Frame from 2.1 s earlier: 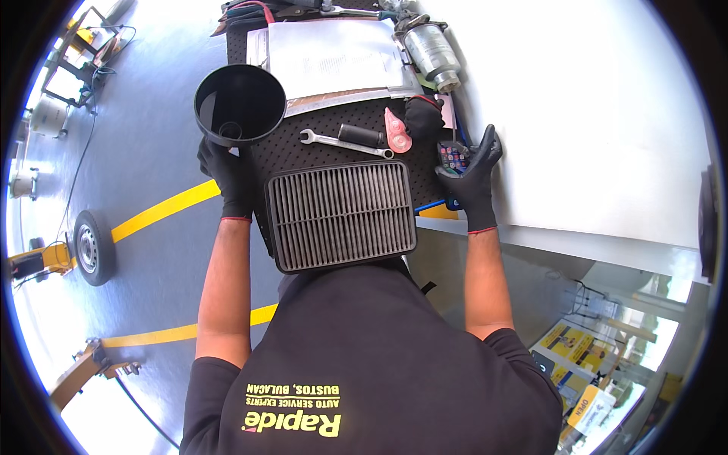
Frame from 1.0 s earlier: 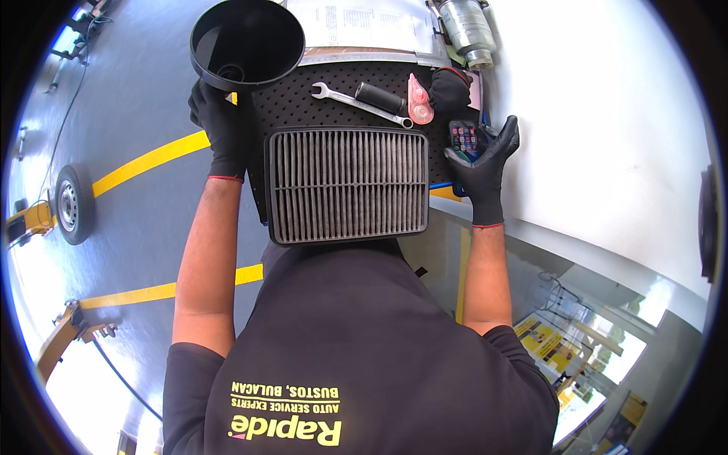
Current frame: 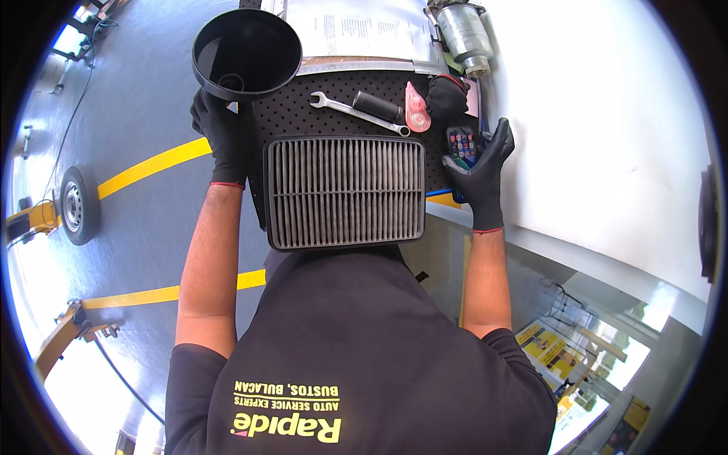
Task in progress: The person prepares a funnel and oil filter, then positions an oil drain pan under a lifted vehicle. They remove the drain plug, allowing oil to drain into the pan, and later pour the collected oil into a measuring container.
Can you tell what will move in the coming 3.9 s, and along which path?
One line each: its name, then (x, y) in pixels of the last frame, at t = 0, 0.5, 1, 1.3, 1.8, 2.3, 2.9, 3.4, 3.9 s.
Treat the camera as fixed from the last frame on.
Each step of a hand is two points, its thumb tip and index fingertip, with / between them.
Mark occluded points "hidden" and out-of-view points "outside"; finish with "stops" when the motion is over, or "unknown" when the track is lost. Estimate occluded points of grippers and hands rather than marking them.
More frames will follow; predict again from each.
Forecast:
black plastic funnel: (246, 57) (247, 56) (251, 76) (223, 207) (261, 322) (163, 258) (88, 199) (144, 250) (77, 148)
left hand: (243, 94)/(220, 82) (245, 93)/(223, 80) (239, 112)/(209, 96) (217, 223)/(186, 204) (245, 312)/(219, 295) (131, 267)/(143, 249) (72, 177)/(76, 178) (130, 251)/(131, 256) (65, 159)/(67, 159)
right hand: (446, 159)/(502, 119) (494, 172)/(539, 155) (475, 237)/(467, 235) (423, 242)/(417, 237) (304, 315)/(292, 292) (179, 256)/(170, 233) (113, 152)/(112, 138) (123, 47)/(128, 45) (186, 45)/(187, 49)

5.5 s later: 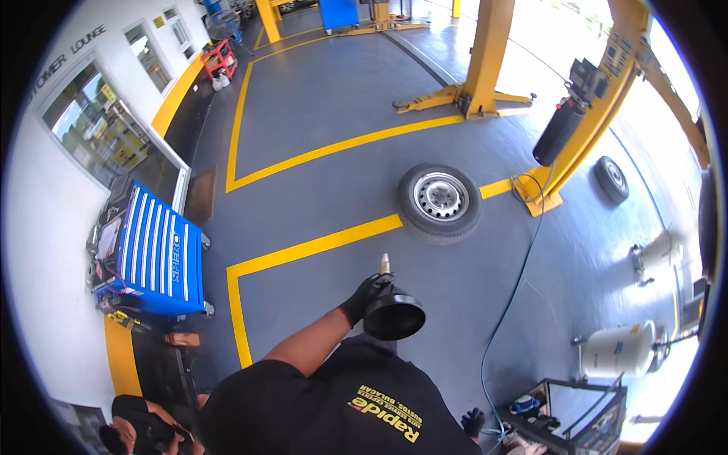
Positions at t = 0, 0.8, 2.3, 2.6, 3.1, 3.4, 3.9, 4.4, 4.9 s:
black plastic funnel: (394, 311) (280, 122) (294, 36) (302, 32) (318, 11) (323, 9) (323, 4) (334, 2) outside
left hand: (394, 277)/(395, 281) (264, 116)/(274, 110) (284, 34)/(289, 34) (294, 31)/(298, 32) (312, 9)/(314, 9) (316, 9)/(318, 8) (317, 3)/(318, 3) (329, 0)/(329, 2) outside
right hand: (475, 409)/(472, 409) (419, 240)/(421, 241) (362, 44)/(363, 46) (355, 31)/(356, 32) (360, 34)/(360, 36) (357, 16)/(359, 18) (346, 3)/(347, 3) outside outside

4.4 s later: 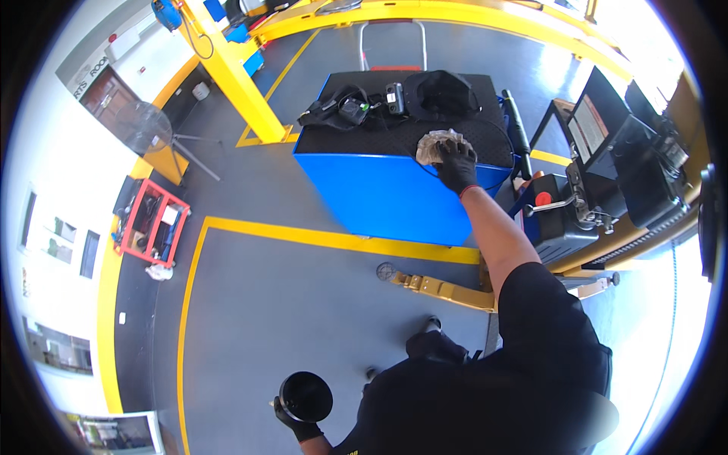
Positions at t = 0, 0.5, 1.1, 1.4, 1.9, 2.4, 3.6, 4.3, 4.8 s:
black plastic funnel: (305, 397) (353, 402) (570, 366) (640, 361) (671, 313) (683, 261) (663, 168) (654, 150) (654, 149)
dirty grey and red rag: (437, 146) (447, 313) (593, 366) (656, 345) (678, 302) (668, 258) (652, 150) (655, 144) (657, 139)
left hand: (272, 400)/(284, 385) (319, 405)/(333, 389) (575, 333)/(580, 340) (644, 329)/(645, 335) (672, 297)/(672, 298) (666, 244)/(666, 246) (655, 155)/(651, 152) (647, 151)/(645, 141) (654, 135)/(656, 129)
right hand: (439, 163)/(441, 145) (462, 283)/(449, 296) (600, 360)/(594, 349) (656, 357)/(651, 348) (669, 322)/(673, 314) (684, 270)/(685, 262) (665, 155)/(660, 159) (654, 138)/(651, 140) (653, 135)/(649, 136)

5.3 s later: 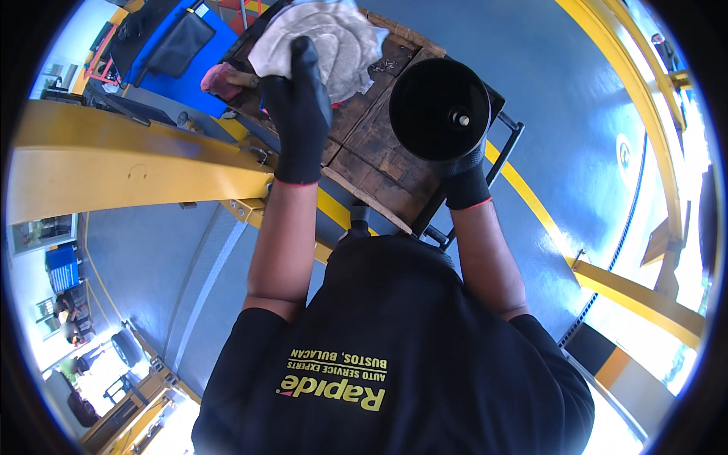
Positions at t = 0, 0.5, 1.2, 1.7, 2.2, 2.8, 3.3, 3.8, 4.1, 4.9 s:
black plastic funnel: (441, 111) (418, 121) (439, 118) (438, 138) (470, 132) (470, 131) (465, 130) (474, 122) (522, 122) (548, 144)
dirty grey and red rag: (322, 48) (394, 89) (419, 116) (392, 106) (416, 84) (397, 83) (396, 139) hidden hidden hidden
left hand: (313, 47)/(310, 32) (378, 83)/(369, 75) (407, 98)/(400, 73) (394, 149)/(410, 136) (441, 137)/(447, 118) (425, 128)/(442, 111) (465, 151)/(462, 139) (498, 125)/(497, 105) (498, 173)/(515, 147) (492, 181)/(504, 148)
right hand: (438, 107)/(444, 80) (462, 107)/(429, 93) (455, 107)/(434, 85) (471, 114)/(437, 105) (471, 112)/(449, 94) (465, 113)/(455, 92) (478, 117)/(457, 106) (523, 103)/(485, 92) (538, 121)/(503, 105) (536, 144)/(506, 121)

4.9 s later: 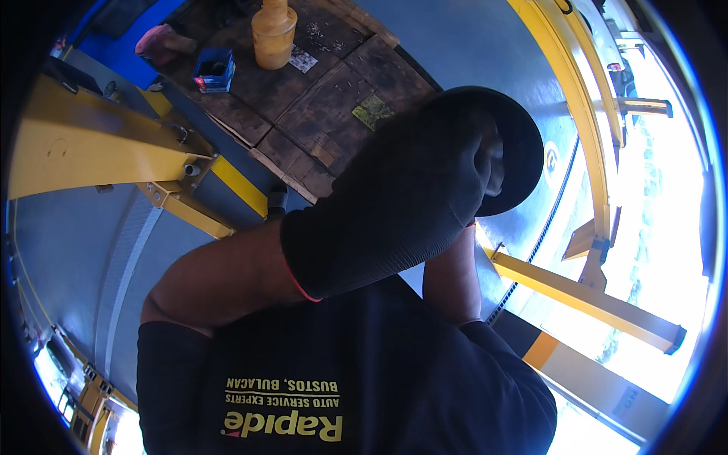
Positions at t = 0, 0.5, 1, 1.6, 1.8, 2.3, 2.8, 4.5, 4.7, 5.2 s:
black plastic funnel: (500, 146) (476, 147) (474, 148) (494, 163) (504, 168) (520, 162) (504, 156) (430, 174) (397, 186) (401, 186)
dirty grey and red rag: hidden hidden (430, 100) (410, 158) (352, 108) (352, 110) (459, 109) (236, 43) (293, 142) (278, 152)
left hand: (454, 178)/(474, 146) (437, 205)/(461, 183) (445, 163)/(467, 139) (390, 161)/(398, 141) (338, 113)/(330, 102) (337, 118)/(326, 111) (433, 141)/(441, 100) (222, 33)/(203, 27) (287, 147)/(286, 123) (271, 150)/(274, 130)
right hand: (488, 144)/(459, 118) (485, 141)/(458, 114) (484, 139)/(458, 114) (508, 164)/(496, 128) (518, 177)/(509, 137) (525, 176)/(515, 132) (515, 162)/(501, 123) (480, 138)/(454, 127) (432, 144)/(409, 147) (433, 146)/(399, 146)

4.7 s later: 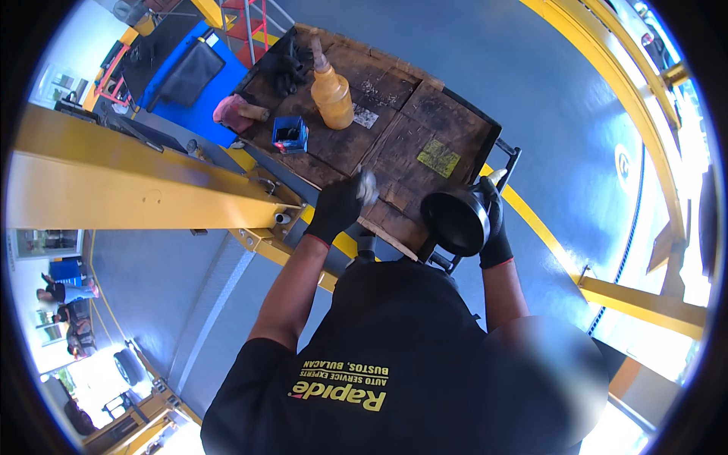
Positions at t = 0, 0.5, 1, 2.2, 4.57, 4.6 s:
black plastic funnel: (460, 218) (462, 218) (371, 211) (291, 222) (180, 449) (179, 448)
dirty grey and red rag: (366, 189) (355, 198) (345, 205) (271, 224) (177, 454) (176, 453)
left hand: (362, 194)/(358, 174) (349, 198)/(349, 180) (347, 178)/(365, 175) (261, 208)/(271, 201) outside/(175, 451) outside/(175, 451)
right hand: (485, 175)/(466, 181) (485, 177)/(456, 183) (364, 167)/(360, 164) (383, 168)/(384, 168) (176, 437)/(175, 440) (176, 437)/(175, 439)

